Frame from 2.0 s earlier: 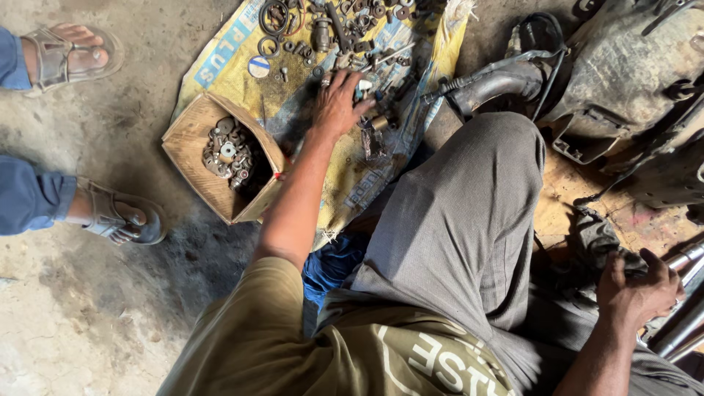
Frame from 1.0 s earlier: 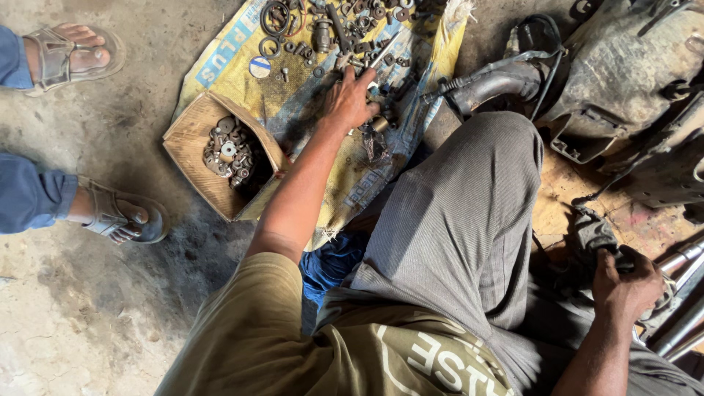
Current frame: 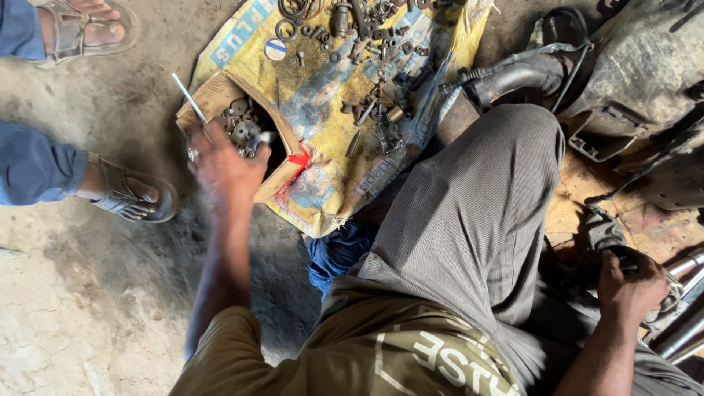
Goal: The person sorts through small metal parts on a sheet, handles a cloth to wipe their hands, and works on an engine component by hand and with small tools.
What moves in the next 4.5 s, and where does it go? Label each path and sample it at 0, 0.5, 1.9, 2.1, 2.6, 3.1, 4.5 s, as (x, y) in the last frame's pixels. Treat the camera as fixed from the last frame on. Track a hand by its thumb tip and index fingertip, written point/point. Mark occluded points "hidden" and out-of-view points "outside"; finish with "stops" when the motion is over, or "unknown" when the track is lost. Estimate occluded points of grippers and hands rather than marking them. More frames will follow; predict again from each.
long silver metal rod: (195, 106) (236, 125) stops
brass bushing: (394, 113) (395, 112) hidden hidden (262, 149) stops
handful of small bolts: (365, 108) (365, 108) (365, 108) (365, 108) (365, 108) (370, 102) (344, 120)
left hand: (264, 146)/(208, 117) (390, 119)/(388, 78) (369, 68)/(366, 60) (284, 85)/(276, 79) (339, 127)/(321, 102) (391, 111)/(388, 77) (352, 131)/(353, 122)

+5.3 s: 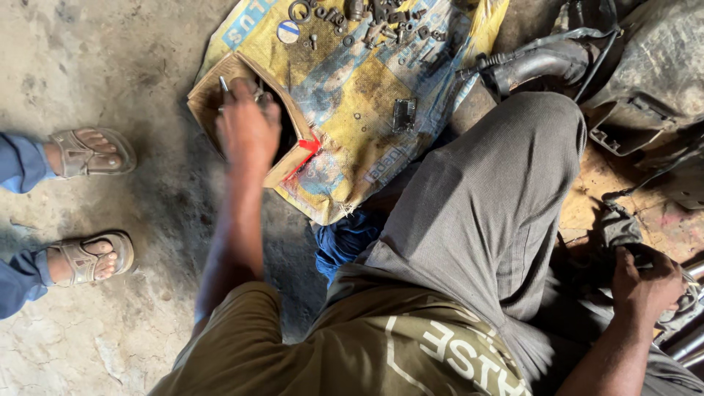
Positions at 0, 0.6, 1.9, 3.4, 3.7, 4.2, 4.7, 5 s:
large flat metal ring: hidden hidden hidden hidden (410, 2) (264, 121) stops
left hand: (274, 100)/(250, 85) (366, 136)/(359, 123) (357, 140)/(364, 131) outside (403, 20)/outside (239, 77)/(229, 76) (356, 55)/(337, 32) outside
right hand: (622, 259)/(635, 255) (624, 264)/(634, 259) (625, 259)/(641, 258) (615, 259)/(636, 266) (619, 262)/(637, 267) (638, 262)/(646, 260) (621, 261)/(635, 262) (623, 265)/(636, 267)

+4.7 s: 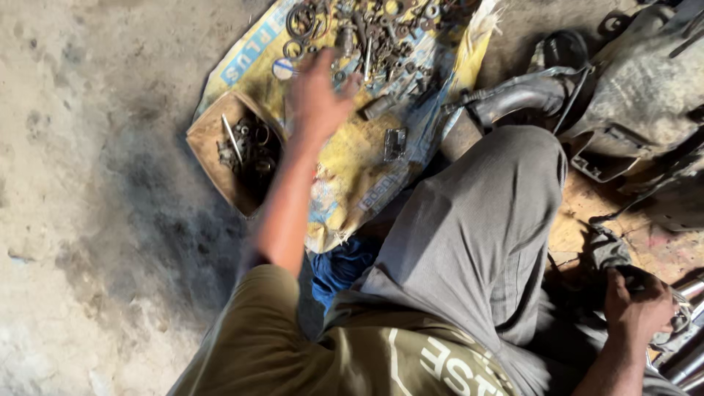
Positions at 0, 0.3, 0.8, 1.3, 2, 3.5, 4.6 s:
bunch of thin metal rings: (303, 22) (296, 15) (322, 4) (373, 76) (388, 89) (397, 99) (256, 122)
left hand: (352, 81)/(334, 60) outside outside (384, 74)/(375, 57) (375, 70)/(353, 66) (387, 126)/(396, 83) (386, 98)/(390, 73)

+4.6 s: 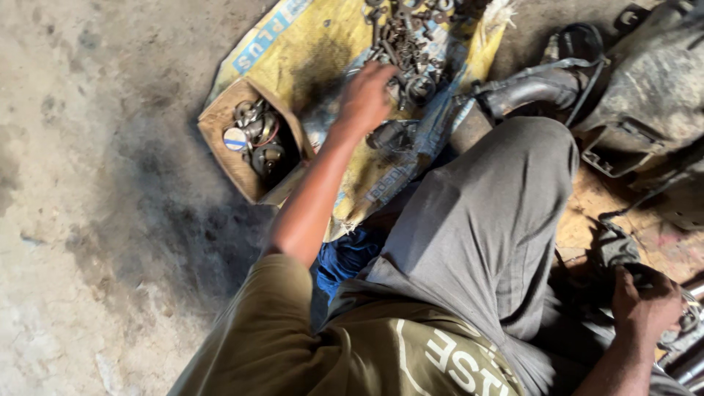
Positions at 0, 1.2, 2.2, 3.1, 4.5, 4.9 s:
grey metal cylinder: (384, 135) (390, 130) hidden hidden (258, 125) (258, 125)
left hand: (387, 95)/(392, 70) (400, 140)/(364, 91) (385, 124)/(378, 109) (295, 119)/(289, 94) (367, 152)/(367, 135) (277, 151)/(274, 125)

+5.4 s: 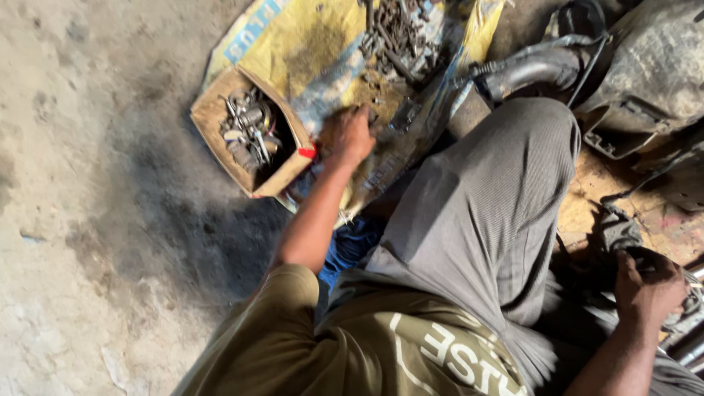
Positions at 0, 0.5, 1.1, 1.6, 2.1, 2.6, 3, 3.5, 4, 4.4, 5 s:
left hand: (374, 127)/(365, 111) (370, 139)/(361, 139) (271, 124)/(256, 124) (314, 5)/outside outside outside outside (279, 80)/(273, 63) (301, 82)/(308, 78) (336, 80)/(341, 72) (259, 108)/(259, 97)
right hand: (624, 262)/(635, 258) (620, 259)/(634, 261) (620, 258)/(636, 259) (619, 255)/(632, 259) (617, 256)/(639, 266) (616, 255)/(636, 262) (618, 256)/(639, 262) (626, 250)/(652, 257) (620, 262)/(642, 264) (619, 265)/(637, 268) (619, 260)/(643, 265)

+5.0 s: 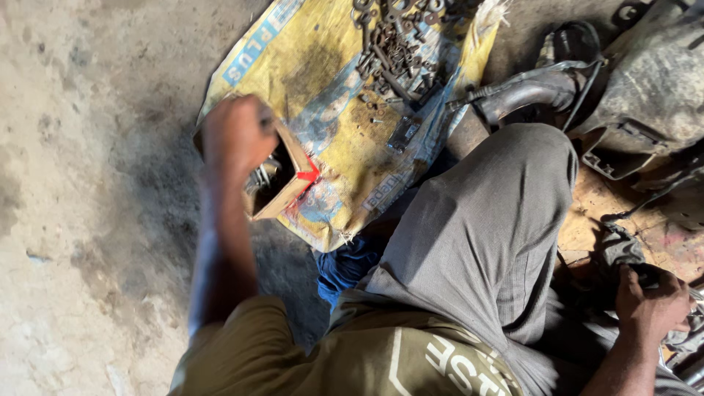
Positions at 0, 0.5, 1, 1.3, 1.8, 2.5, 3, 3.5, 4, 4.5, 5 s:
dark metal tube: (398, 88) (398, 88) (398, 88) (398, 88) (398, 88) (398, 88) (398, 88) (402, 94) (396, 103) (400, 110) (400, 110)
left hand: (264, 129)/(264, 118) (380, 111)/(368, 84) (379, 125)/(375, 117) (387, 105)/(387, 99) (382, 129)/(381, 117) (377, 98)/(365, 77) (389, 95)/(376, 64) (379, 98)/(396, 69) (381, 105)/(381, 86) (305, 131)/(299, 121) (317, 145)/(328, 136)
right hand: (624, 275)/(649, 280) (626, 273)/(647, 276) (618, 273)/(638, 277) (617, 273)/(636, 276) (621, 275)/(638, 278) (617, 273)/(634, 276) (616, 274)/(638, 278) (618, 273)/(637, 276) (618, 274)/(633, 275) (619, 274)/(636, 275) (630, 278)/(641, 276)

